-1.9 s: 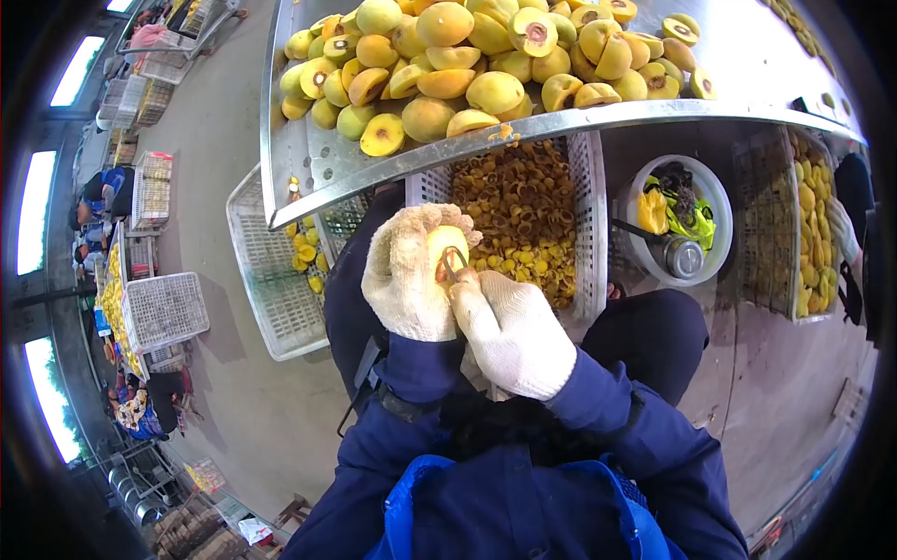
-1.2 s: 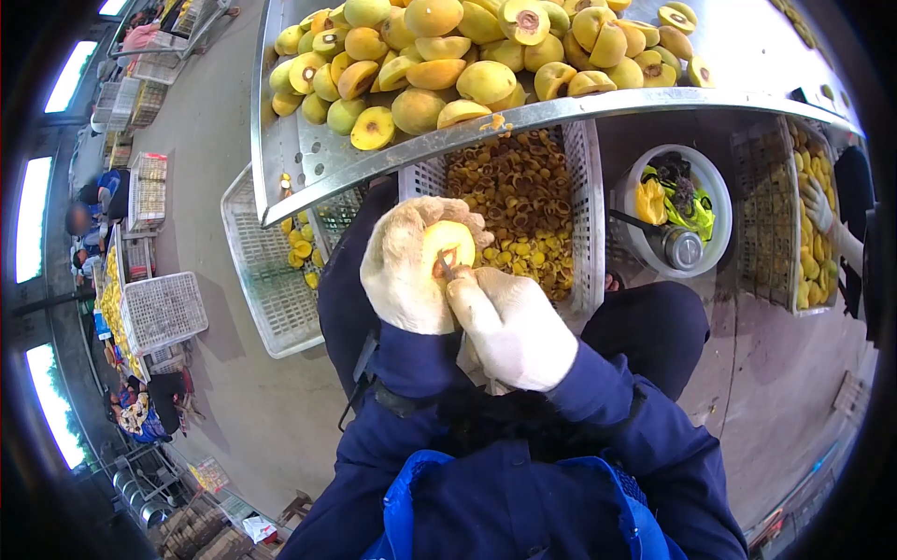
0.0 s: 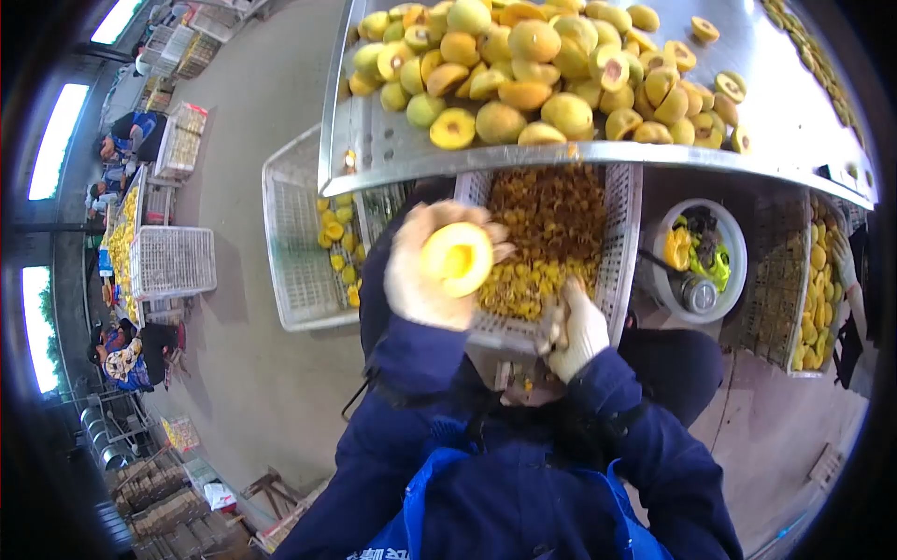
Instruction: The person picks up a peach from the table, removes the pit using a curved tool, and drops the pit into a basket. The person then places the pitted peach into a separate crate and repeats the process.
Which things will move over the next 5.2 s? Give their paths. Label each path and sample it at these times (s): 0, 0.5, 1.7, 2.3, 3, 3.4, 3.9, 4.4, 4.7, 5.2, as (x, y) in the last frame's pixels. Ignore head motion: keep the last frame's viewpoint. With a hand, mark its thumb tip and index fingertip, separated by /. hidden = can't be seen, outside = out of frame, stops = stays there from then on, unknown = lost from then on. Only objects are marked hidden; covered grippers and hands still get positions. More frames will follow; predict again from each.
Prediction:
curved pitting tool with wooden handle: (562, 298) (554, 250) (540, 305) (540, 254) (530, 256) (562, 238) (539, 270) (537, 275) (536, 272) (551, 283)
yellow peach half: (453, 129) (450, 109) (532, 247) hidden hidden hidden hidden hidden hidden hidden
greenish-yellow peach half: (425, 109) (425, 109) (425, 109) (431, 109) (495, 232) (527, 247) (522, 255) (521, 258) (525, 256) (533, 261)
left hand: (405, 210)/(449, 216) (453, 123)/(430, 106) (500, 201)/(548, 204) (432, 127)/(410, 93) (456, 191)/(503, 191) (508, 225)/(526, 211) (483, 230)/(529, 211) (490, 233)/(527, 215) (494, 215)/(531, 216) (519, 193)/(557, 231)
right hand: (575, 279)/(554, 296) (560, 254)/(532, 282) (566, 278)/(547, 340) (551, 248)/(520, 278) (525, 278)/(526, 279) (539, 268)/(549, 254) (533, 290)/(539, 300) (529, 290)/(539, 307) (530, 288)/(535, 304) (563, 284)/(551, 340)

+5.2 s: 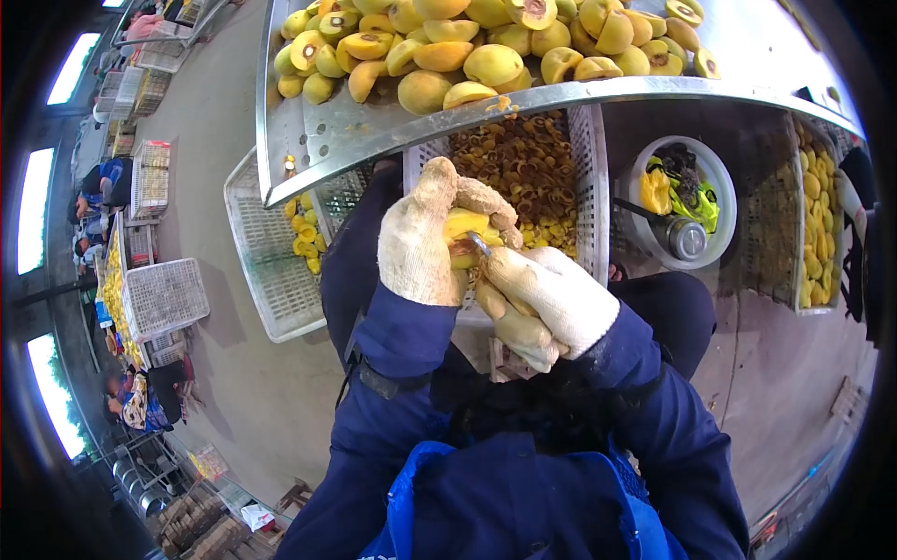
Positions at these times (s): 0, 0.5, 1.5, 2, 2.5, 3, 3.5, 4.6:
curved pitting tool with wooden handle: (486, 256) (483, 298) (466, 230) (477, 248) (524, 206) (483, 257) (482, 255) (471, 275)
orange-yellow peach half: (364, 80) (364, 80) (378, 167) (446, 231) (455, 238) (458, 242) (463, 242) (472, 233)
left hand: (427, 162)/(487, 196) (394, 171)/(458, 200) (331, 137)/(366, 125) (385, 221)/(427, 167) (415, 209)/(454, 190) (414, 204)/(453, 193) (417, 216)/(457, 191) (442, 187)/(482, 207)
right hand: (500, 255)/(500, 321) (515, 268)/(520, 346) (467, 244)/(460, 285) (469, 274)/(480, 290) (490, 236)/(504, 217) (483, 299)/(481, 271) (483, 299)/(479, 271) (490, 259)/(487, 325)

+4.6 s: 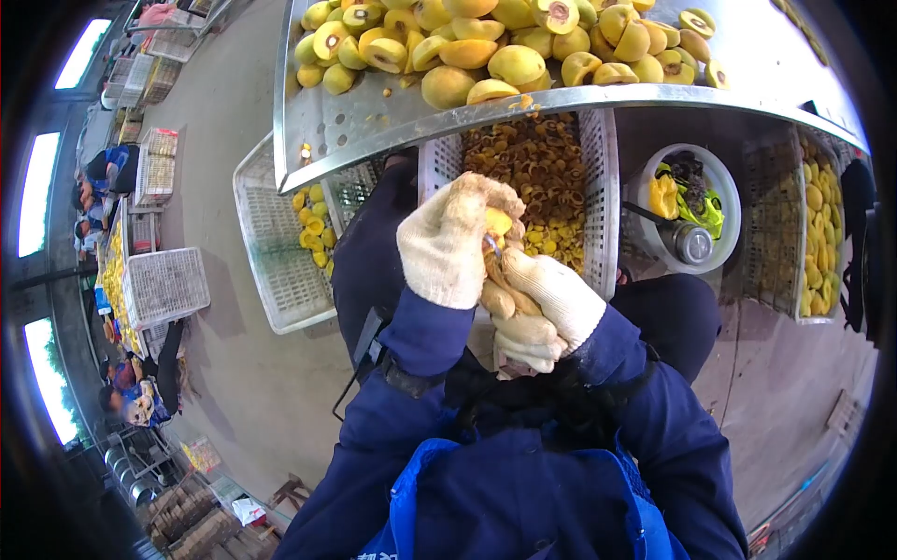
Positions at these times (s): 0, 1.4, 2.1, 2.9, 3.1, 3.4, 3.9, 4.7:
curved pitting tool with wooden handle: (495, 263) (524, 199) (545, 215) (534, 222) (497, 243) (492, 241) (495, 244) (498, 254)
golden peach half: (385, 55) (382, 51) (472, 230) (463, 225) (465, 228) (475, 227) (484, 227) (485, 226)
left hand: (473, 174)/(507, 198) (377, 87)/(365, 48) (425, 187)/(474, 167) (421, 181)/(474, 176) (422, 192)/(471, 177) (433, 193)/(478, 179) (442, 197)/(483, 183) (448, 179)/(489, 195)
right hand: (514, 248)/(509, 313) (519, 212)/(506, 217) (506, 248)/(512, 199) (520, 259)/(521, 265) (501, 263)/(509, 272) (496, 285)/(490, 248) (492, 272)/(498, 265) (514, 239)/(507, 304)

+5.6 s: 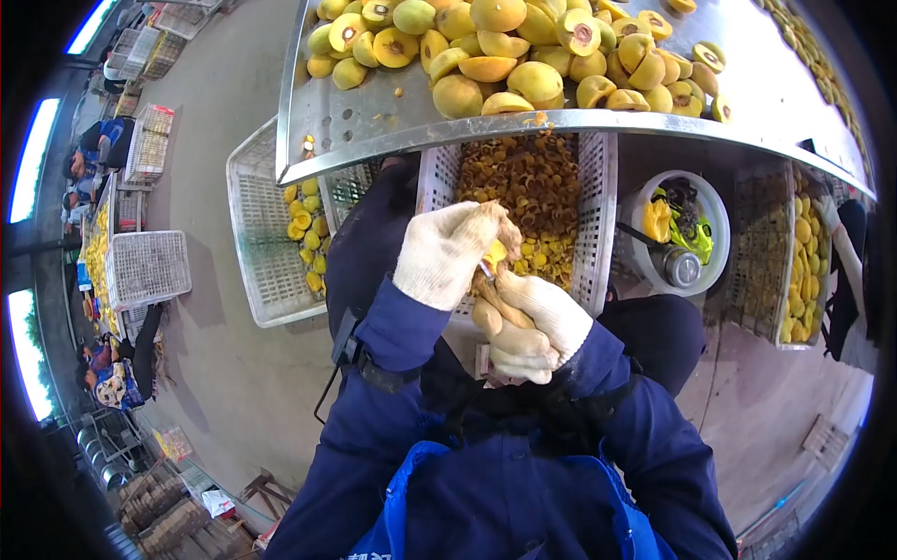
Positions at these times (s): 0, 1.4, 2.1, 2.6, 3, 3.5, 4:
curved pitting tool with wooden handle: (486, 287) (502, 319) (488, 256) (483, 253) (486, 248) (482, 255) (486, 260)
pale yellow peach half: (349, 73) (333, 59) (452, 230) (464, 232) (472, 226) (469, 234) (481, 226)
left hand: (491, 211)/(508, 230) (366, 73)/(343, 66) (405, 200)/(460, 178) (430, 205)/(472, 186) (440, 205)/(478, 183) (438, 199)/(480, 196) (444, 166)/(491, 195)
right hand: (506, 269)/(497, 328) (466, 332)/(478, 307) (487, 283)/(499, 291) (475, 276)/(494, 286) (474, 269)/(493, 275) (488, 263)/(494, 305) (514, 247)/(505, 306)

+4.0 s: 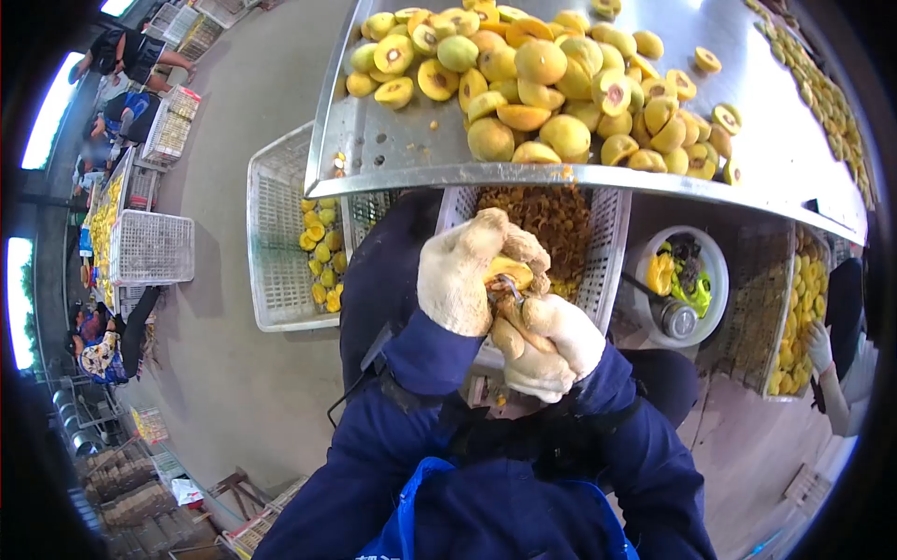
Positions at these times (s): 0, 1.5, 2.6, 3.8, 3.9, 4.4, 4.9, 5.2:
curved pitting tool with wooden handle: (509, 304) (543, 288) (456, 323) (546, 315) (570, 323) (525, 295) (539, 283) (536, 282)
yellow peach half with dark pit: (437, 78) (426, 290) (433, 309) (387, 294) hidden hidden hidden hidden
left hand: (482, 214)/(519, 245) (416, 276)/(440, 247) (401, 292)/(434, 272) (351, 259)/(384, 260) (313, 258)/(310, 243) (386, 173)/(381, 165) (374, 173)/(366, 164) (359, 177)/(348, 167)
right hand: (535, 295)/(520, 347) (543, 293)/(512, 319) (448, 338)/(459, 349) (538, 312)/(521, 324) (560, 322)/(541, 327) (511, 293)/(510, 303) (529, 276)/(516, 297) (525, 278)/(519, 301)

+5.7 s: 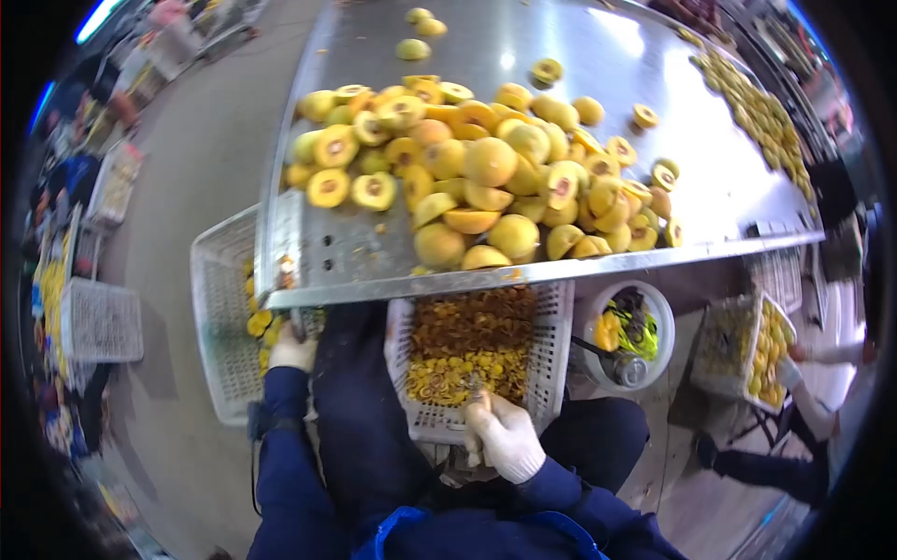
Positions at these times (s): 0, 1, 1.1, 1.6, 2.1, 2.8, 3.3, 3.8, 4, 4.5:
curved pitting tool with wooden handle: (479, 398) (486, 393) (501, 390) (488, 393) (522, 349) (496, 367) (502, 364) (508, 370) (533, 349) (456, 390)
green peach half: (373, 192) (373, 192) (373, 192) (397, 190) (465, 356) (445, 345) (472, 358) (461, 373) (455, 367) (433, 369)
left hand: (304, 333)/(286, 324) (309, 356)/(300, 344) (278, 317)/(270, 308) (400, 199)/(390, 168) (473, 381)/(453, 321) (440, 346)/(437, 325) (468, 370)/(471, 360) (440, 348)/(471, 339) (412, 352)/(456, 335) (401, 350)/(438, 329)
right hand: (474, 406)/(471, 426) (479, 401)/(471, 407) (493, 403)/(484, 402) (485, 408)/(490, 414) (501, 372)/(495, 369) (486, 375)/(494, 356) (493, 379)/(502, 368) (493, 384)/(493, 356) (524, 366)/(508, 354) (451, 416)/(454, 413)

